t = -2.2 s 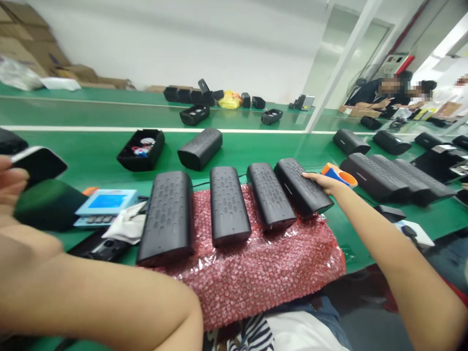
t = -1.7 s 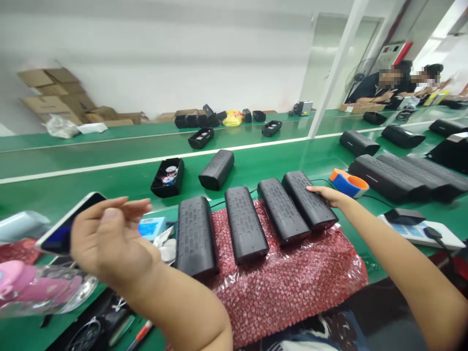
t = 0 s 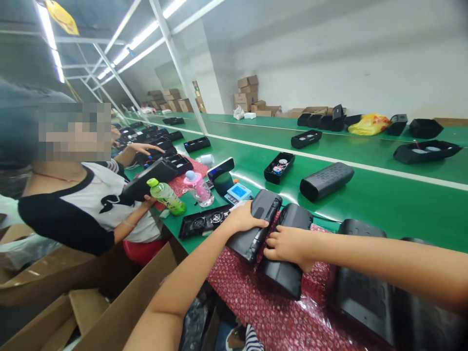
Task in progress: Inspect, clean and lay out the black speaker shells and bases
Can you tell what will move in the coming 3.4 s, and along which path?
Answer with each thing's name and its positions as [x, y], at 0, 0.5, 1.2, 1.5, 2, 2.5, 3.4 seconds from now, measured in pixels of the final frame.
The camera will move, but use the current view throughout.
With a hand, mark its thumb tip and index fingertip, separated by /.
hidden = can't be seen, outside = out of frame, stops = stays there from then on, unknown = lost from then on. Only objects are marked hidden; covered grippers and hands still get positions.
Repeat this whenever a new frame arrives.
black textured speaker shell: [255, 224] [252, 231] stops
black textured speaker shell: [286, 249] [279, 249] [279, 246] [278, 244] stops
left hand: [266, 224]/[254, 205] [257, 229]/[254, 210] stops
right hand: [300, 267]/[267, 254] [294, 276]/[297, 215] [280, 245]/[291, 229] [278, 241]/[293, 227] stops

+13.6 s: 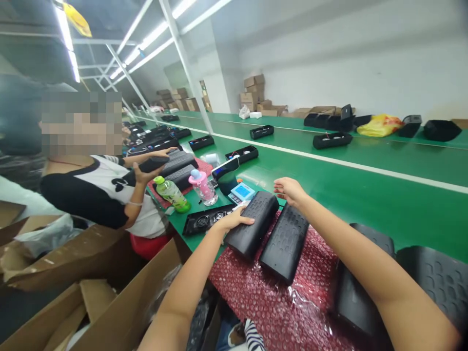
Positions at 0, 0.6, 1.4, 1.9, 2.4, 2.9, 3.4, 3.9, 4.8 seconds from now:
black textured speaker shell: [252, 223] [262, 187] [268, 169] [277, 171] [278, 174] [275, 168] [272, 167] [269, 162] [265, 161]
left hand: [256, 221]/[250, 206] [249, 185]/[257, 177] [280, 178]/[253, 153] [288, 186]/[265, 161] [288, 187]/[263, 162] [287, 192]/[259, 157] [286, 187]/[258, 157] [285, 183]/[256, 157] [279, 179]/[252, 155]
right hand: [272, 177]/[272, 181] [271, 173]/[269, 171] [269, 170]/[272, 139] [266, 165]/[281, 133] [268, 161]/[279, 139] [270, 155]/[280, 134] [266, 152]/[280, 132] [266, 149]/[274, 135] [270, 158]/[283, 133]

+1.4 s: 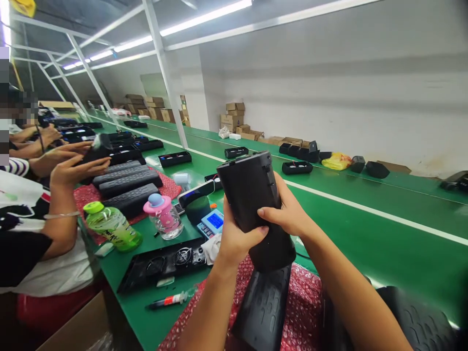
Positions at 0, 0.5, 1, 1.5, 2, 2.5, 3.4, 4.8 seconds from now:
black textured speaker shell: [256, 211] [269, 218] [269, 221] [267, 214] [262, 212] [258, 204] [253, 201] [249, 202]
left hand: [270, 223]/[236, 185] [282, 238]/[250, 197] [281, 238]/[248, 198] [281, 247]/[243, 191] [278, 237]/[242, 191] [274, 228]/[240, 192] [267, 222]/[235, 188] [264, 222]/[234, 186]
right hand: [256, 211]/[259, 172] [255, 209]/[270, 168] [257, 203]/[268, 174] [261, 197]/[270, 170] [256, 193]/[269, 168] [256, 188]/[262, 170] [259, 198]/[271, 168] [250, 200]/[264, 172]

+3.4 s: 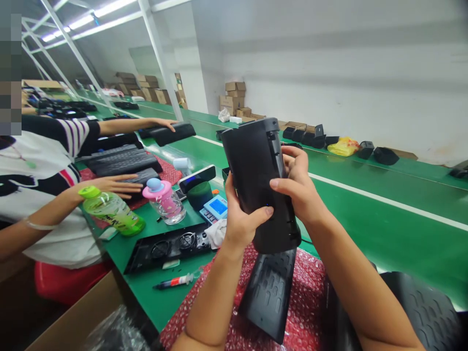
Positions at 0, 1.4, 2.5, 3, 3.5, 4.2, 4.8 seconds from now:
black textured speaker shell: [261, 185] [232, 195] stops
right hand: [267, 181]/[280, 148] [257, 184]/[272, 153] [260, 171]/[276, 153] [261, 171]/[273, 151] [260, 175]/[275, 152] stops

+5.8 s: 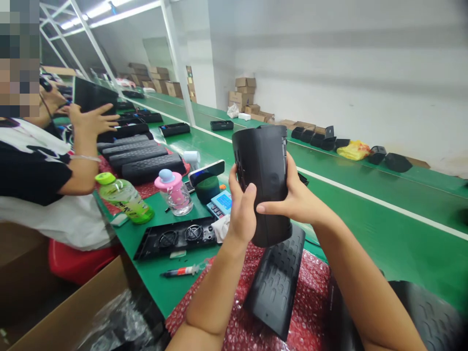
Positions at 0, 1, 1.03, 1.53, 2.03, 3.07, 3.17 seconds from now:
black textured speaker shell: [262, 184] [387, 198] [385, 200] [378, 211] [402, 229] stops
black textured speaker shell: [276, 281] [276, 281] [276, 281] [277, 272] [267, 256] [264, 184] [268, 184]
left hand: [251, 182]/[237, 163] [285, 225]/[274, 219] [286, 226]/[276, 218] [295, 231]/[289, 228] [271, 197]/[273, 203] [250, 181]/[248, 164] [261, 192]/[245, 161]
right hand: [256, 207]/[278, 147] [347, 190]/[352, 194] [347, 191]/[351, 195] [353, 198]/[357, 202] unknown

